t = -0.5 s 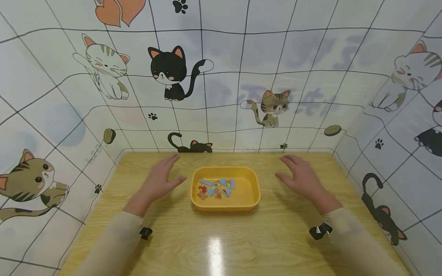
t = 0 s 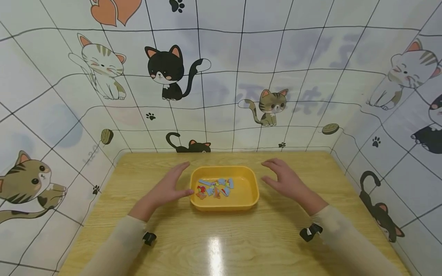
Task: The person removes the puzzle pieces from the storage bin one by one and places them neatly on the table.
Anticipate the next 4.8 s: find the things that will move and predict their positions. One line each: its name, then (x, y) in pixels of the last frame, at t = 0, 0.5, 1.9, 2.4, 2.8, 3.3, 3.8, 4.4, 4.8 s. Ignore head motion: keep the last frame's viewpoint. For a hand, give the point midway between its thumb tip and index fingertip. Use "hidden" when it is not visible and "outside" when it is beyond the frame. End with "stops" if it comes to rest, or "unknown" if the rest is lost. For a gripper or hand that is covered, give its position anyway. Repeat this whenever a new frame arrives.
blue and yellow puzzle piece: (230, 183) (230, 183) (229, 183) (230, 184) (231, 186) (233, 180) (247, 171) (264, 169) (264, 175)
left hand: (194, 177) (198, 184) stops
right hand: (265, 171) (251, 178) (232, 185) (231, 187) (232, 188) (234, 182) (248, 173) (266, 170) (265, 175)

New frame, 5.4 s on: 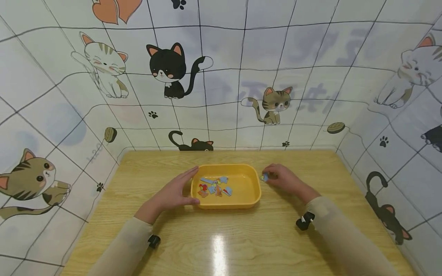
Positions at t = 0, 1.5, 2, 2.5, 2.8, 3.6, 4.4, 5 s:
blue and red puzzle piece: (228, 192) (228, 192) (228, 189) (228, 189) (227, 185) (240, 174) (268, 168) (274, 174)
right hand: (268, 178) (231, 189) (230, 192) (230, 192) (229, 188) (241, 177) (268, 171) (275, 175)

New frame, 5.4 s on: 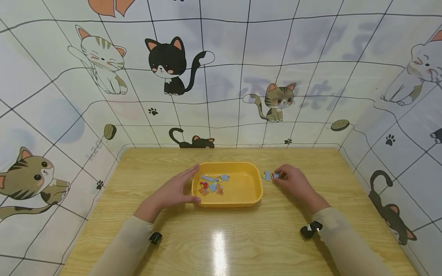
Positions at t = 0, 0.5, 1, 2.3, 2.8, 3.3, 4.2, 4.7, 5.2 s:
right hand: (277, 177) (277, 177) (276, 177) (247, 174) (233, 182) (222, 190) stops

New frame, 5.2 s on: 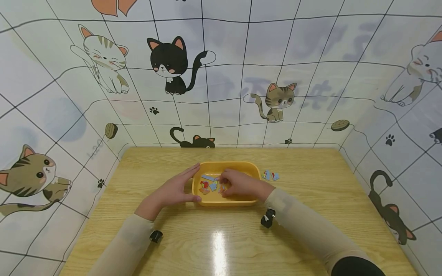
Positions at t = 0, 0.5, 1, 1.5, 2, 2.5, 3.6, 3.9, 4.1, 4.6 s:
orange puzzle piece: (223, 188) (225, 185) (231, 180) (246, 170) (263, 166) (275, 168) (284, 175) stops
right hand: (223, 190) (227, 187) (233, 180) (248, 171) (264, 166) (277, 169) (287, 176) stops

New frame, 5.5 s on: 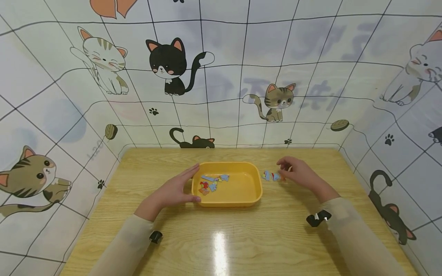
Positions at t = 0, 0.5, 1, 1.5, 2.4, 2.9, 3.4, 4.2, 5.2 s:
right hand: (281, 168) (267, 167) (249, 170) (235, 177) (229, 181) stops

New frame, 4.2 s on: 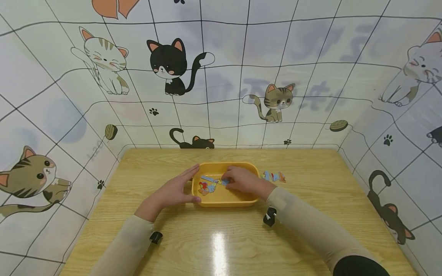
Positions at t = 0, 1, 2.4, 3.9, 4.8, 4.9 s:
light blue puzzle piece: (225, 182) (227, 181) (258, 169) (290, 174) stops
right hand: (226, 184) (229, 183) (258, 170) (290, 174) stops

